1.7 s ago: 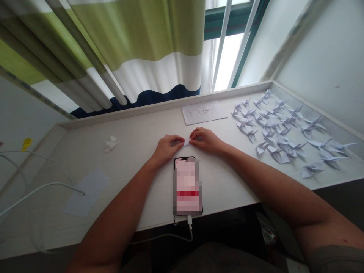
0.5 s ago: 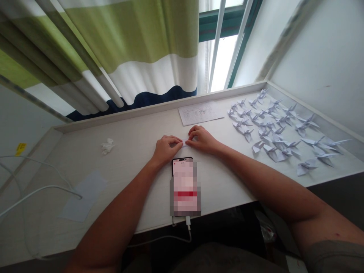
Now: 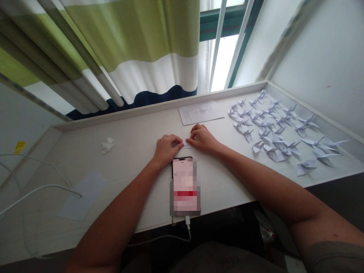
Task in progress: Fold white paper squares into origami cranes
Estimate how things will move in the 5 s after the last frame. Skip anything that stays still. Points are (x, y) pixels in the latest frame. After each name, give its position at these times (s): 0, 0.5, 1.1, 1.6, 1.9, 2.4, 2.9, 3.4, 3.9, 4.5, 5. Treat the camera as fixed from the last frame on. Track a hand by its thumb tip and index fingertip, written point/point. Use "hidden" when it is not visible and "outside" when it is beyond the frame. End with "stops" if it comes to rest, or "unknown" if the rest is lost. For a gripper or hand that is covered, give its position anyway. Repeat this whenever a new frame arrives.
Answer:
left hand: (182, 144)/(183, 145) (182, 144)/(183, 144) (182, 145)/(183, 142) (183, 147)/(180, 142) (182, 147)/(178, 144) (184, 144)/(176, 140) (187, 145)/(183, 140) (187, 143)/(184, 140) (186, 142)/(184, 140) (188, 145)/(181, 139) (189, 149)/(185, 145)
right hand: (187, 140)/(191, 143) (188, 137)/(189, 139) (191, 134)/(190, 138) (189, 143)/(188, 140) (190, 141)/(188, 141) (184, 141)/(184, 141) (182, 143)/(187, 142) (184, 141)/(185, 141) (189, 140)/(190, 139) (184, 143)/(188, 145) (186, 142)/(185, 138)

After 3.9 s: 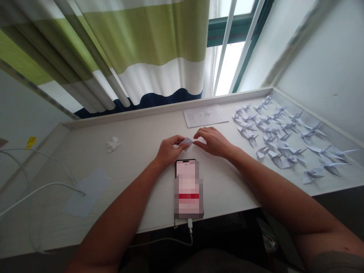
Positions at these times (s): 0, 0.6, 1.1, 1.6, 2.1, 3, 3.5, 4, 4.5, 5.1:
small folded white origami paper: (187, 142) (187, 144) (190, 143) (194, 141) (193, 143) (192, 144) (193, 145) (193, 147) (190, 138) (190, 141)
left hand: (191, 145)/(188, 142) (193, 147)/(186, 141) (193, 151)/(189, 147) (193, 146)/(192, 152) (194, 145)/(191, 148) (192, 144)/(192, 147) (194, 145)/(192, 148) (195, 147)/(193, 149) (194, 139)/(188, 142) (194, 142)/(188, 146)
right hand: (194, 142)/(194, 142) (189, 145)/(193, 147) (191, 144)/(190, 140) (191, 141)/(190, 137) (190, 140)/(192, 139) (194, 141)/(194, 142) (191, 139)/(192, 142) (192, 143)/(192, 143) (191, 140)/(190, 131) (192, 140)/(190, 130)

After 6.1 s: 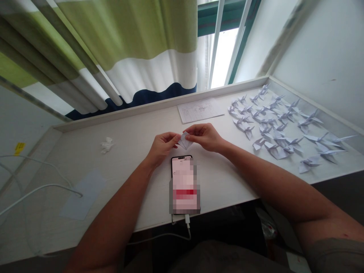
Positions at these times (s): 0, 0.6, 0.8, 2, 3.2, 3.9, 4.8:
small folded white origami paper: (185, 140) (186, 141) (185, 139) (187, 135) (181, 132) stops
left hand: (184, 135)/(182, 138) (184, 136)/(181, 140) (184, 136)/(181, 140) (193, 141)/(193, 145) (185, 137)/(180, 137) (188, 138)/(186, 136) (190, 137)/(187, 142)
right hand: (184, 138)/(183, 135) (183, 139)/(183, 135) (182, 141)/(181, 134) (184, 134)/(186, 135) (185, 139)/(183, 140) (184, 135)/(189, 132) (190, 126)/(191, 123)

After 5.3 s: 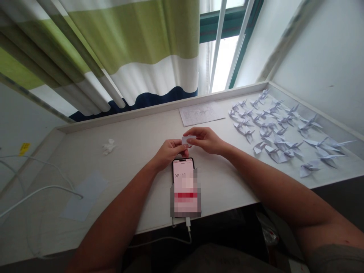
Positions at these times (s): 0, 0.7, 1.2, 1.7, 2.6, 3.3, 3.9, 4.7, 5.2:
small folded white origami paper: (188, 140) (189, 144) (190, 143) (188, 139) (187, 138) (185, 135) stops
left hand: (192, 146)/(187, 153) (189, 145)/(190, 148) (190, 145)/(188, 149) (190, 141)/(186, 148) (189, 139)/(186, 146) (191, 140)/(186, 151) (187, 137)/(184, 139) (189, 139)/(182, 137) (191, 139)/(189, 142)
right hand: (186, 141)/(182, 138) (186, 141)/(187, 142) (191, 138)/(188, 142) (184, 139)/(183, 133) (185, 134)/(185, 137) (185, 137)/(185, 130) (183, 139)/(184, 132) (185, 137)/(184, 132) (184, 135)/(187, 130)

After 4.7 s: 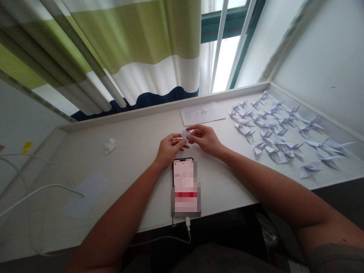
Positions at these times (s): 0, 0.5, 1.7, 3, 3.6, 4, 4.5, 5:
small folded white origami paper: (185, 136) (185, 133) (184, 140) (186, 143) (185, 141) stops
left hand: (189, 139)/(183, 137) (192, 139)/(189, 142) (187, 141)/(184, 136) stops
right hand: (186, 137)/(185, 132) (185, 135)/(188, 130) (185, 140)/(187, 139) stops

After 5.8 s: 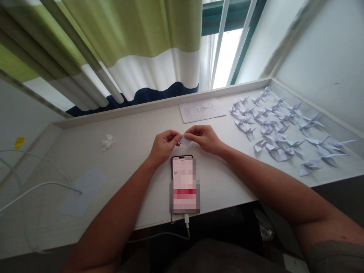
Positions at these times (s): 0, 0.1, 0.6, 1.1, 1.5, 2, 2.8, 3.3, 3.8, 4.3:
left hand: (186, 135)/(182, 138) (186, 135)/(181, 137) (186, 135)/(183, 137) (189, 144)/(186, 140) (188, 138)/(184, 139) (185, 135)/(182, 138) (187, 134)/(185, 139) (185, 133)/(185, 139) stops

